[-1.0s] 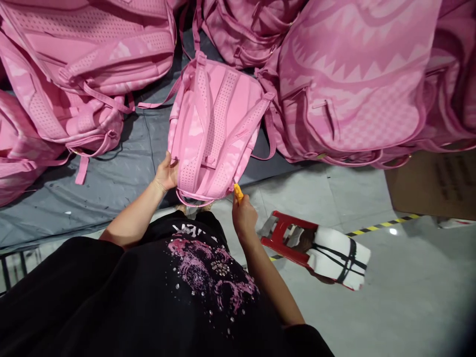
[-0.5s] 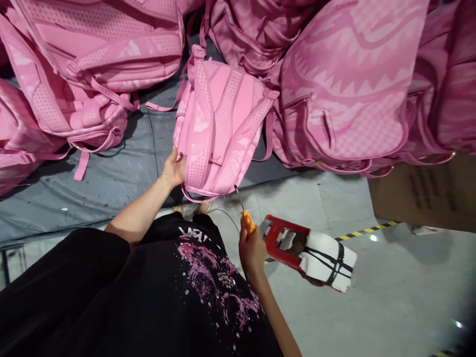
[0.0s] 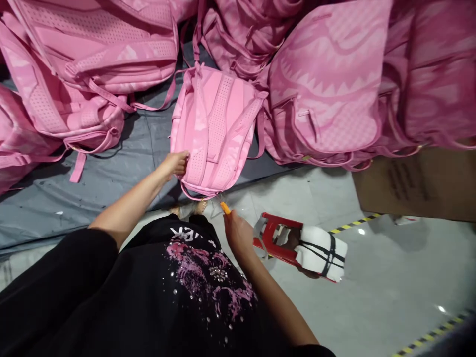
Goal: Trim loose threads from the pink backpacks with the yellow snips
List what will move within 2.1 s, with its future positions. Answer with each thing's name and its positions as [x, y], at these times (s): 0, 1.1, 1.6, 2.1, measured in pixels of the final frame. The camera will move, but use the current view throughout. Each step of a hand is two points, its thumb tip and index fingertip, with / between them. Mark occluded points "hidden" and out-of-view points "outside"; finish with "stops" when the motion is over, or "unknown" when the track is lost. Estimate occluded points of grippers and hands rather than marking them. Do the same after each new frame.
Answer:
yellow snips tool: [225, 208] [231, 218] [230, 185] [203, 185]
pink shark-print backpack: [214, 131] [178, 142] [210, 144] [208, 145]
left hand: [189, 153]/[190, 157] [196, 221]/[200, 200] [208, 153]/[220, 146] [209, 148]/[218, 142]
right hand: [224, 217]/[228, 220] [230, 225]/[228, 224] [227, 186]/[231, 187] [211, 194]/[214, 189]

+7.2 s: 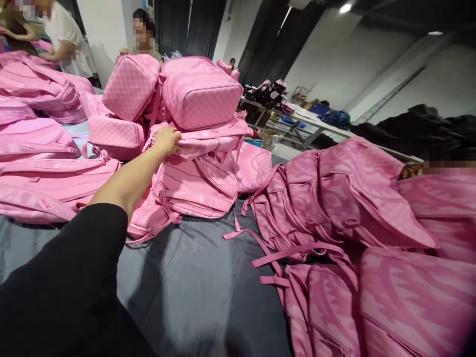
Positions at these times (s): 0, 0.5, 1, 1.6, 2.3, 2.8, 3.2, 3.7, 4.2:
pink shark-print backpack: [207, 139] [200, 216] [207, 312] [204, 320] outside [206, 353] [205, 333] [212, 341] [215, 354]
pink backpack with checkered base: [201, 92] [201, 92] [201, 92] [203, 205] [201, 217] stops
left hand: [179, 149]/[177, 139] [202, 325]/[195, 325] outside [202, 238]/[194, 219] [151, 334]/outside outside/[175, 323] outside outside outside

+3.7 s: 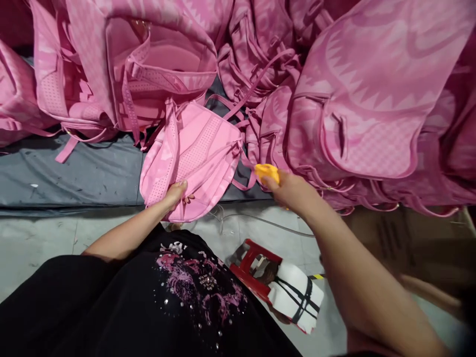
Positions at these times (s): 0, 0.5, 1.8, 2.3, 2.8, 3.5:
yellow snips tool: [266, 175] [216, 232] [219, 214] [193, 244] [190, 223] [189, 226]
pink shark-print backpack: [191, 162] [190, 157] [205, 145] [203, 147] [202, 149] [181, 136]
left hand: [186, 180]/[191, 186] [190, 191]/[187, 173] [161, 152]/[180, 162] [168, 153]/[182, 160] [181, 201]/[198, 191] [177, 207]/[176, 207]
right hand: [253, 182]/[259, 186] [215, 238]/[221, 240] [216, 219]/[220, 221] [190, 249]/[193, 248] [182, 227]/[186, 229] [184, 232]/[187, 230]

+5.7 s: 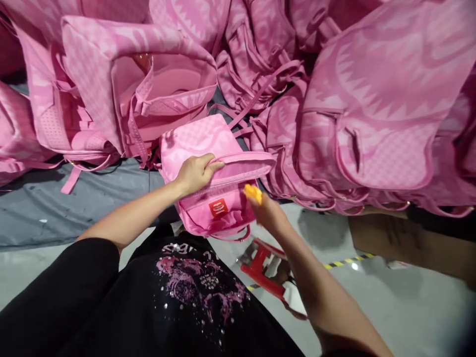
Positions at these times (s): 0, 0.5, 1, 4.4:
yellow snips tool: [253, 194] [218, 235] hidden [235, 172]
pink shark-print backpack: [212, 177] [202, 168] [225, 162] [216, 176]
left hand: [222, 161]/[210, 172] [213, 139]/[206, 151] [247, 153]/[228, 160] [230, 238]/[235, 238]
right hand: [243, 196]/[247, 198] [224, 228]/[233, 234] unknown

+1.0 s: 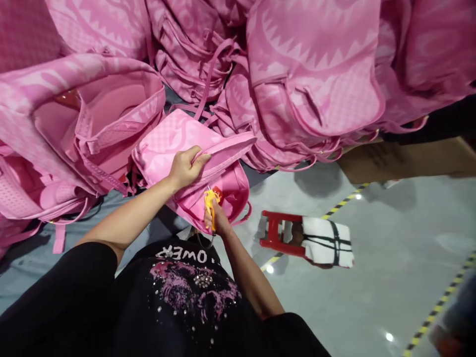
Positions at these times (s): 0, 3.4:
pink shark-print backpack: [195, 169] [199, 178]
left hand: [211, 154]/[199, 164] [235, 231]/[239, 228]

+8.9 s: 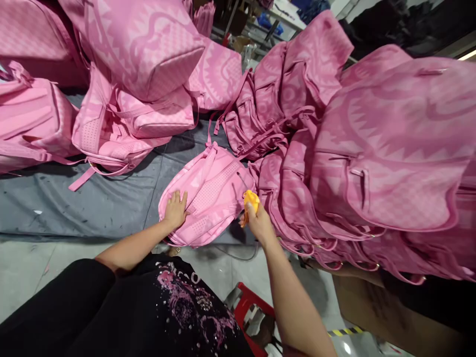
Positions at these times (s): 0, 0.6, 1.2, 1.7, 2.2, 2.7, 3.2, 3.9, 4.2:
yellow snips tool: [251, 202] [214, 198] [260, 215] [268, 221] [218, 265] [196, 243] [209, 248] [190, 289] [183, 267]
pink shark-print backpack: [206, 196] [207, 194] [207, 191] [216, 193] stops
right hand: [244, 201]/[245, 201] [213, 194]/[216, 197] [259, 215]/[261, 216] [264, 226]/[264, 226] [217, 274]/[221, 278] [194, 251]/[198, 250] [204, 251]/[207, 254] [185, 287]/[187, 289] [177, 272]/[179, 274]

